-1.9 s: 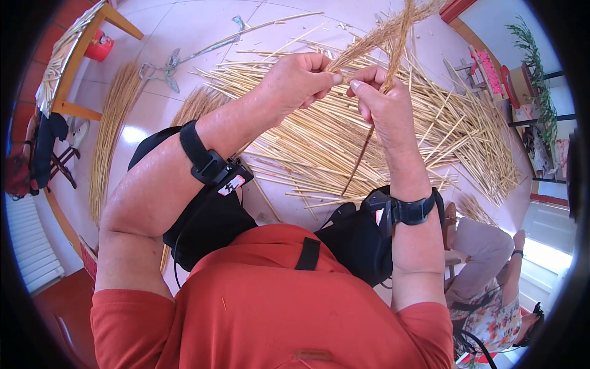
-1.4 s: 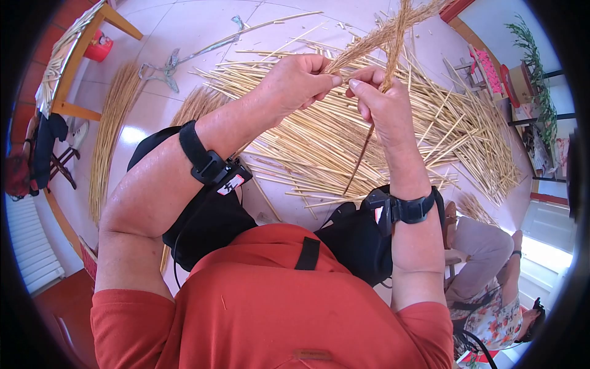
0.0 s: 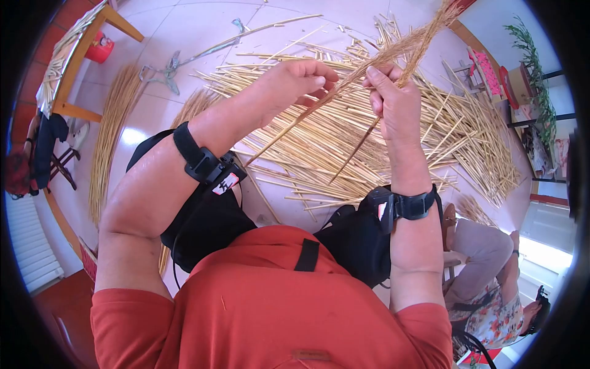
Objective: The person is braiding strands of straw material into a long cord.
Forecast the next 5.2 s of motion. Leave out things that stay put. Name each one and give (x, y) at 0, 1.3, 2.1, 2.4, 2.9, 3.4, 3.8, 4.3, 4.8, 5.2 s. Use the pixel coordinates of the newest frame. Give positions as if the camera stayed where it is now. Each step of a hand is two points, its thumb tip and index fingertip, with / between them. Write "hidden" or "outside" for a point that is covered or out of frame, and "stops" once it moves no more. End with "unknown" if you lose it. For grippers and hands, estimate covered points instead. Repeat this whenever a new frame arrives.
straw stalk with bushy plume and long pale stem: (343, 85) (328, 87) (323, 94) (324, 94) (324, 91) (323, 86) (323, 85) (324, 82) (328, 88) (327, 92)
straw stalk with slim plume and brown pointed stem: (400, 85) (383, 87) (383, 87) (382, 87) (383, 87) (380, 87) (387, 87) (398, 87) (392, 87) (392, 88)
left hand: (330, 84)/(338, 80) (332, 75)/(336, 79) (335, 72)/(341, 82) (337, 75)/(340, 87) (338, 81)/(336, 89) (340, 75)/(337, 81) stops
right hand: (368, 67)/(367, 73) (354, 77)/(350, 77) (353, 79)/(349, 78) (352, 80)/(347, 79) (353, 75)/(349, 81) (350, 71)/(347, 76) (356, 72)/(352, 76) (384, 60)/(367, 63) (358, 69)/(357, 73) (361, 69)/(358, 73)

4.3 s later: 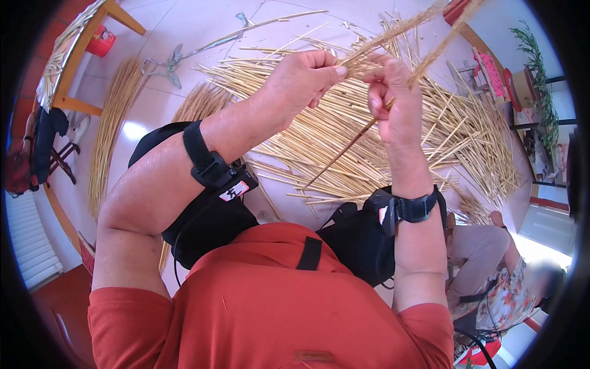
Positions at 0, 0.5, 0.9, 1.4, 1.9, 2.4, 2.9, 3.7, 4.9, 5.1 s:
straw stalk with bushy plume and long pale stem: (332, 77) (336, 84) (335, 88) (333, 89) (331, 90) (329, 92) (323, 98) (324, 101) (324, 104) (324, 106)
straw stalk with slim plume and brown pointed stem: (407, 85) (401, 85) (402, 86) (404, 85) (384, 89) (376, 91) (397, 89) stops
right hand: (395, 57)/(376, 60) (368, 65)/(366, 69) (371, 65)/(367, 69) (375, 66)/(371, 75) (355, 74)/(352, 78) (344, 78)/(343, 83) (366, 72)/(365, 77) (365, 74)/(362, 74) (371, 71)/(369, 72) (372, 72)/(370, 74)

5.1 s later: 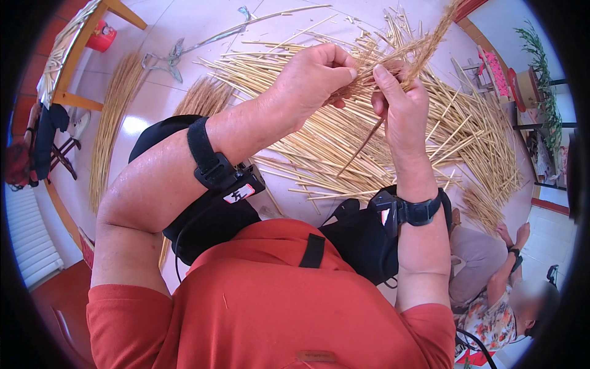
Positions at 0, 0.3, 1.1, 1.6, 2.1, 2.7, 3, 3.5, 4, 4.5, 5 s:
straw stalk with bushy plume and long pale stem: (328, 101) (329, 102) (332, 102) (332, 103) (334, 101) (335, 102) (337, 103) (338, 105) (339, 107) stops
straw stalk with slim plume and brown pointed stem: (406, 84) (408, 85) (421, 84) (420, 83) (420, 84) (426, 87) (432, 89) (450, 98) (445, 95) (419, 94) (410, 97)
left hand: (356, 69)/(355, 71) (357, 72)/(354, 73) (360, 72)/(358, 74) (373, 75)/(370, 74) (371, 68)/(365, 72) (371, 68)/(365, 74) (372, 70)/(369, 76) (373, 72)/(373, 78) (373, 73)/(373, 78) (376, 72)/(375, 75) (373, 77)/(373, 80)
right hand: (378, 67)/(376, 69) (379, 69)/(376, 72) (393, 60)/(392, 68) (393, 58)/(390, 66) (394, 59)/(390, 67) (401, 62)/(391, 66) (425, 63)/(400, 62) (436, 68)/(431, 65) (428, 68)/(421, 61) (389, 76)/(388, 65) (386, 80)/(393, 68)

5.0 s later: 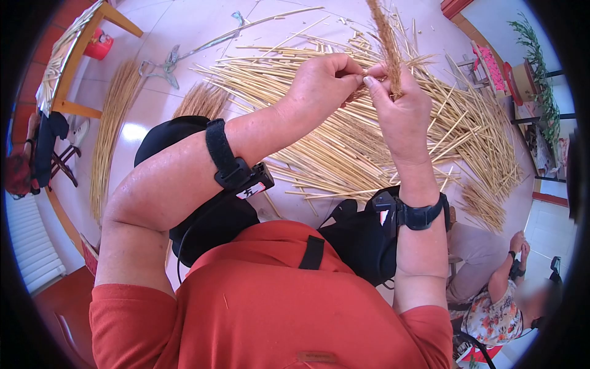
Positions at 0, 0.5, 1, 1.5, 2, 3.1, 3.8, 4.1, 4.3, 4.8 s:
straw stalk with bushy plume and long pale stem: (328, 110) (329, 110) (329, 102) (328, 104) (330, 106) (328, 109) (350, 96) (345, 100) (341, 101) (338, 97)
straw stalk with slim plume and brown pointed stem: (396, 93) (417, 92) (389, 87) (397, 77) (397, 79) (400, 83) (453, 89) (448, 87) stops
left hand: (359, 76)/(360, 79) (359, 80)/(359, 83) (363, 60)/(368, 62) (344, 42)/(351, 31) (358, 49)/(358, 47) (359, 54)/(362, 60) (368, 90)/(366, 91) (379, 73)/(378, 73) (373, 72)/(373, 75) (368, 64)/(369, 69)
right hand: (371, 78)/(378, 65) (383, 72)/(394, 69) (358, 71)/(355, 73) (372, 58)/(366, 58) (373, 62)/(365, 61) (376, 66)/(367, 69) (430, 58)/(424, 61) (416, 59)/(409, 66) (425, 60)/(416, 68) (427, 58)/(419, 70)

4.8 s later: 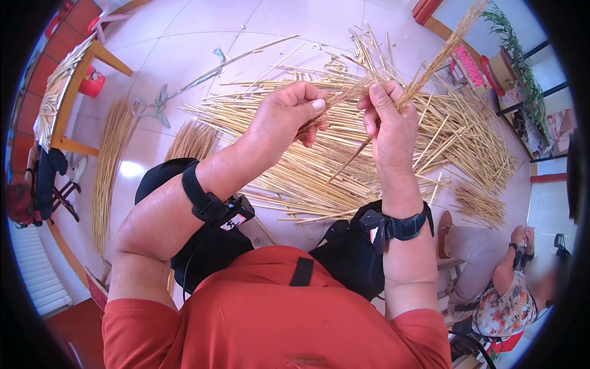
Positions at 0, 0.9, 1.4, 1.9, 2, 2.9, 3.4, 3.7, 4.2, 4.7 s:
straw stalk with slim plume and brown pointed stem: (400, 104) (393, 113) (391, 115) (390, 116) (397, 113) (431, 117) (402, 110) (410, 109) (418, 113) (412, 113)
left hand: (322, 99)/(324, 102) (328, 106)/(331, 111) (333, 108)/(334, 115) (328, 103)/(334, 112) (323, 91)/(330, 98) (287, 120)/(287, 127) (286, 123)/(287, 129) (287, 125)/(290, 127) (284, 124)/(285, 121) (282, 129)/(288, 127)
right hand: (376, 81)/(370, 95) (360, 94)/(357, 102) (359, 95)/(357, 110) (359, 96)/(355, 110) (368, 93)/(363, 105) (428, 87)/(422, 92) (377, 91)/(373, 93) (382, 90)/(379, 94) (402, 90)/(396, 91) (394, 92)/(390, 92)

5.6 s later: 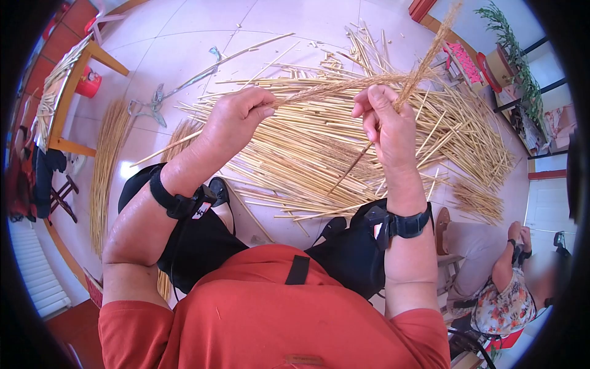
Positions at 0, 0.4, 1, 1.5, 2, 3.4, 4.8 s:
straw stalk with bushy plume and long pale stem: (278, 103) (277, 106) (277, 106) (146, 77) (141, 211) hidden hidden
straw stalk with slim plume and brown pointed stem: (397, 105) (393, 107) (386, 111) (391, 112) (363, 124) (287, 88) (291, 89)
left hand: (271, 107)/(272, 99) (270, 109)/(271, 100) (267, 108)/(268, 100) (142, 74)/(147, 70) (147, 200)/(148, 197) (272, 94)/(280, 91) (294, 89)/(297, 94)
right hand: (374, 84)/(358, 97) (374, 82)/(352, 96) (362, 94)/(351, 106) (391, 80)/(373, 91) (359, 86)/(349, 99) (317, 87)/(316, 85) (330, 71)/(323, 76)

